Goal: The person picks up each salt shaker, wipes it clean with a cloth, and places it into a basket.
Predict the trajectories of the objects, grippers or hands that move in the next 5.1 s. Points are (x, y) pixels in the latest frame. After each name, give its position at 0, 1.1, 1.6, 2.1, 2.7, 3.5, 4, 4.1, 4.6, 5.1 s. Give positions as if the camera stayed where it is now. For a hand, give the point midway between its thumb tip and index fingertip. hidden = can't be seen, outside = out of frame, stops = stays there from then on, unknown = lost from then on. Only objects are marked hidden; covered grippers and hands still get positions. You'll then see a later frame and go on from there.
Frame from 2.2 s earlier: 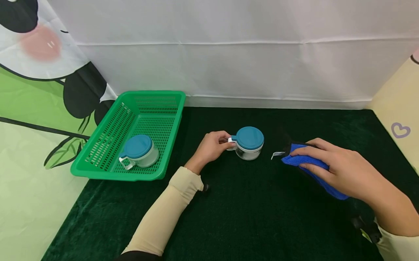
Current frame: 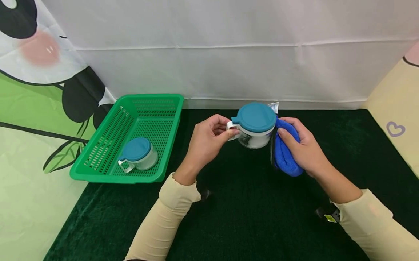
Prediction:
glass salt shaker with blue lid: (255, 125) (253, 121) (252, 120) (252, 123) (250, 123) (253, 122) (252, 114) (253, 110) stops
blue cleaning cloth: (285, 148) (282, 151) (279, 148) (278, 147) (276, 147) (278, 138) (273, 135) (271, 134) (267, 134) (264, 135)
left hand: (229, 129) (227, 126) (227, 127) (229, 127) (230, 128) (235, 125) (234, 124) (234, 123) (235, 123) (238, 123)
right hand: (274, 123) (272, 125) (273, 125) (271, 135) (267, 138) (264, 137) (261, 136) (259, 137) (256, 138) (253, 143)

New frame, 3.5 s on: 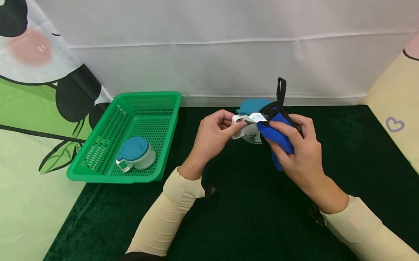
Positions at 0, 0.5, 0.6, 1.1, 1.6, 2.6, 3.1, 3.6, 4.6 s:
glass salt shaker with blue lid: (252, 120) (251, 111) (252, 107) (253, 106) (255, 107) (259, 112) (266, 121) (269, 130) (274, 150)
blue cleaning cloth: (277, 135) (272, 132) (270, 131) (266, 131) (263, 132) (287, 134) (295, 136) (302, 134) (307, 140)
left hand: (234, 123) (233, 121) (233, 120) (234, 121) (237, 120) (234, 122) (233, 127) (238, 135) (243, 148)
right hand: (263, 134) (260, 133) (258, 134) (255, 135) (252, 140) (276, 126) (288, 113) (287, 110) (275, 120)

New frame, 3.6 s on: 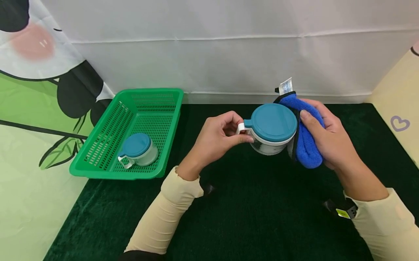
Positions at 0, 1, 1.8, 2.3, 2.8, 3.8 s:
glass salt shaker with blue lid: (272, 128) (278, 148) (284, 152) (287, 157) (287, 156) (292, 160)
blue cleaning cloth: (306, 133) (311, 139) (315, 141) (316, 141) (316, 142) (312, 140)
left hand: (241, 132) (246, 146) (250, 147) (254, 150) (254, 149) (258, 152)
right hand: (291, 108) (279, 118) (276, 122) (272, 128) (270, 129) (267, 134)

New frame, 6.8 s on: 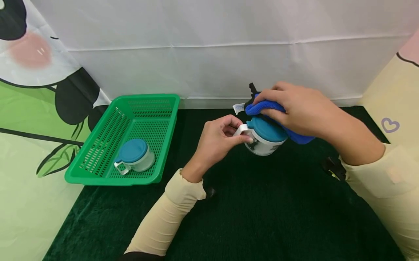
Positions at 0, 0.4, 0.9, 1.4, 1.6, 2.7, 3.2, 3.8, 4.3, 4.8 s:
glass salt shaker with blue lid: (265, 136) (258, 138) (255, 120) (265, 130) (263, 136) (266, 140) (257, 142) (263, 134) (254, 129) (255, 130)
blue cleaning cloth: (274, 108) (262, 122) (288, 116) (295, 120) (275, 109) (278, 110) (270, 131) (278, 110) (287, 122) (283, 119)
left hand: (241, 133) (237, 130) (231, 125) (235, 133) (238, 134) (239, 139) (235, 133) (237, 135) (233, 132) (233, 130)
right hand: (252, 108) (248, 124) (268, 112) (268, 97) (255, 111) (256, 111) (257, 132) (260, 112) (266, 124) (263, 120)

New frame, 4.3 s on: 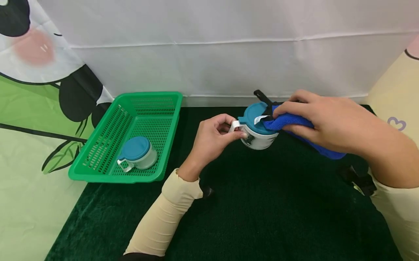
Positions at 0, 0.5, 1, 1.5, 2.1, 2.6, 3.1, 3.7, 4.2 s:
glass salt shaker with blue lid: (258, 128) (258, 128) (262, 140) (256, 121) (259, 109) (259, 104) (266, 117) (258, 112) (194, 88)
blue cleaning cloth: (291, 120) (288, 117) (272, 123) (284, 122) (286, 127) (278, 131) (299, 130) (291, 154) (303, 148)
left hand: (236, 131) (236, 129) (240, 132) (236, 126) (235, 121) (237, 122) (236, 126) (226, 120) (172, 95)
right hand: (270, 122) (267, 118) (257, 125) (271, 116) (279, 116) (270, 124) (283, 101) (270, 131) (284, 128)

